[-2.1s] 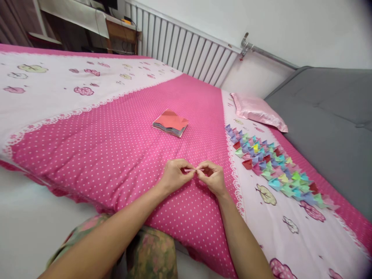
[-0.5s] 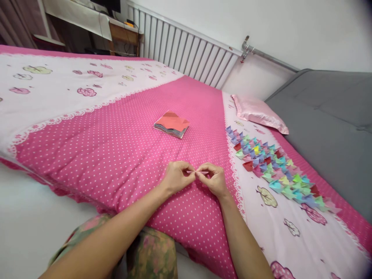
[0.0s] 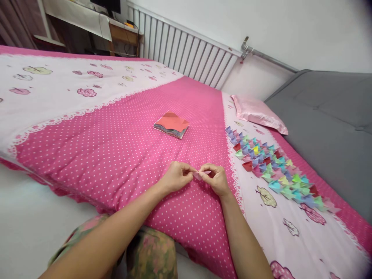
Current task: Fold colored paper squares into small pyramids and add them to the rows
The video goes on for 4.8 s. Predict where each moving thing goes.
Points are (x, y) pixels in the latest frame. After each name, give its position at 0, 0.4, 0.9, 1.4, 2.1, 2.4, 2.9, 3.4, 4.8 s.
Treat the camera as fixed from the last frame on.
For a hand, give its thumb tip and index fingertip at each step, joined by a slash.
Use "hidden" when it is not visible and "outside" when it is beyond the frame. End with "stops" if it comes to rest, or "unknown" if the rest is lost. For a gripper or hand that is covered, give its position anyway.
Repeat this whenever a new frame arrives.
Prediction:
pink folded paper pyramid: (196, 174) (196, 174) (197, 172) (196, 169) (195, 170) (195, 171) (198, 169) (204, 168) (197, 171)
left hand: (190, 175)/(199, 175) (190, 176)/(194, 178) (195, 176)/(198, 174) (198, 175)/(199, 174) (194, 167)/(199, 168) (194, 167)/(199, 168) (198, 166)/(200, 166) (210, 176)/(210, 167) (204, 176)/(201, 181)
right hand: (200, 173)/(199, 175) (199, 173)/(200, 174) (200, 171)/(201, 171) (198, 170)/(200, 169) (198, 172)/(196, 169) (198, 172)/(197, 167) (196, 172)/(196, 160) (204, 169)/(200, 166) (198, 170)/(197, 170)

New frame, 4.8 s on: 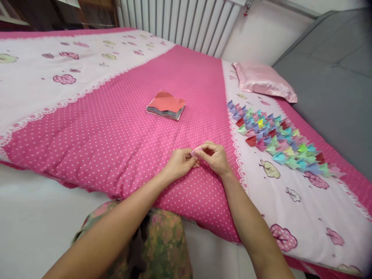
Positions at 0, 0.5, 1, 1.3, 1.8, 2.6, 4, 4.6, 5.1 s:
left hand: (202, 157)/(200, 161) (205, 158)/(200, 166) (199, 156)/(201, 160) (198, 155)/(198, 159) (192, 151)/(193, 149) (190, 152)/(193, 151) (180, 148)/(184, 147) (179, 148)/(183, 147) (185, 151)/(186, 151)
right hand: (196, 152)/(195, 151) (198, 149)/(201, 156) (207, 140)/(196, 146) (198, 150)/(198, 146) (194, 152)/(194, 150) (195, 153)/(194, 153) (197, 151)/(197, 151) (195, 157)/(195, 151) (193, 159)/(191, 156)

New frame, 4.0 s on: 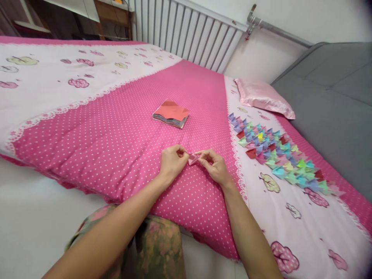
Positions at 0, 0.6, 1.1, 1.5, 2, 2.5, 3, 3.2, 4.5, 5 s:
left hand: (184, 155)/(187, 154) (183, 155)/(187, 155) (188, 158)/(189, 159) (190, 163)/(188, 162) (188, 162)/(190, 161) (188, 162)/(190, 161) (189, 161)/(191, 161) (189, 160)/(191, 160) (191, 161)/(191, 163) (189, 163)/(189, 165)
right hand: (200, 159)/(200, 159) (198, 165)/(198, 159) (196, 166)/(194, 164) (194, 169)/(189, 165) (198, 165)/(195, 157) (195, 162)/(196, 165) (194, 163)/(191, 165) (196, 162)/(192, 161) (190, 163)/(193, 163) (197, 162)/(198, 165)

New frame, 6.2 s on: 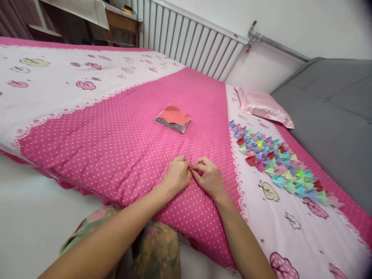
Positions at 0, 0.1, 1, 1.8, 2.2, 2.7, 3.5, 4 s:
pink folded paper pyramid: (191, 167) (192, 166) (195, 163) (193, 164) (192, 166) (196, 166) (188, 159) (190, 153)
left hand: (188, 170)/(191, 172) (188, 170)/(194, 165) (197, 159)/(199, 156) (195, 157)/(199, 159) (196, 158)/(199, 160) (200, 161)/(201, 161) (183, 145)/(196, 149) (188, 144)/(198, 147)
right hand: (193, 169)/(191, 170) (194, 169)/(192, 169) (196, 164)/(194, 163) (194, 166)/(192, 160) (194, 166)/(190, 166) (197, 165)/(194, 168) (193, 170)/(193, 162) (195, 164)/(192, 161)

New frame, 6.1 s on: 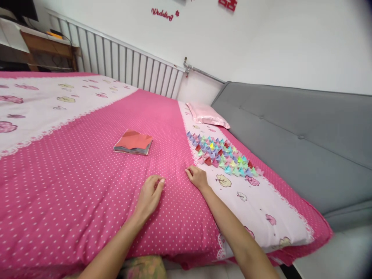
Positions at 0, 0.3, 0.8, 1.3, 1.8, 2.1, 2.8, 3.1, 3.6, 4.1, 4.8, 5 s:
red paper square: (134, 140) (134, 140) (134, 140) (134, 140) (135, 143) (134, 144) (152, 149) (160, 181) (168, 184) (164, 178) (164, 182) (169, 177)
left hand: (165, 180)/(166, 181) (151, 183)/(150, 179) (145, 198)/(145, 184) (144, 200)/(144, 185) (144, 201)/(145, 185) unknown
right hand: (187, 170)/(188, 172) (187, 171)/(188, 172) (167, 157)/(169, 155) (137, 152)/(136, 147) (138, 151)/(139, 151) (140, 148)/(142, 154) (164, 151)/(163, 151) (174, 194)/(169, 190) (166, 157)/(167, 147) (158, 174)/(162, 168) (172, 171)/(171, 165) (179, 169)/(178, 162)

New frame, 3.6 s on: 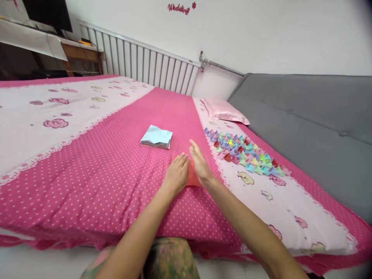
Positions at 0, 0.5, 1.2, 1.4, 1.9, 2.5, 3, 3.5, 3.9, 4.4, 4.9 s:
red paper square: (191, 174) (186, 169) (186, 173) (191, 169) (186, 172) (186, 175) (192, 178) (190, 176) (184, 180) stops
left hand: (187, 168)/(190, 160) (186, 177)/(183, 164) (173, 175)/(169, 166) (183, 174)/(178, 166) (178, 166)/(175, 157) (180, 175)/(171, 165) (197, 171)/(195, 162) (194, 180)/(186, 167) (190, 182)/(186, 166) (191, 190)/(184, 168) (181, 196)/(171, 169)
right hand: (191, 148)/(190, 140) (180, 165)/(182, 160) (192, 163)/(191, 158) (200, 162)/(198, 155) (196, 181)/(192, 176) (192, 174)/(189, 168) (195, 178)/(191, 170) (195, 174)/(194, 167) (179, 175)/(177, 161) (181, 174)/(182, 164) (189, 171)/(191, 162)

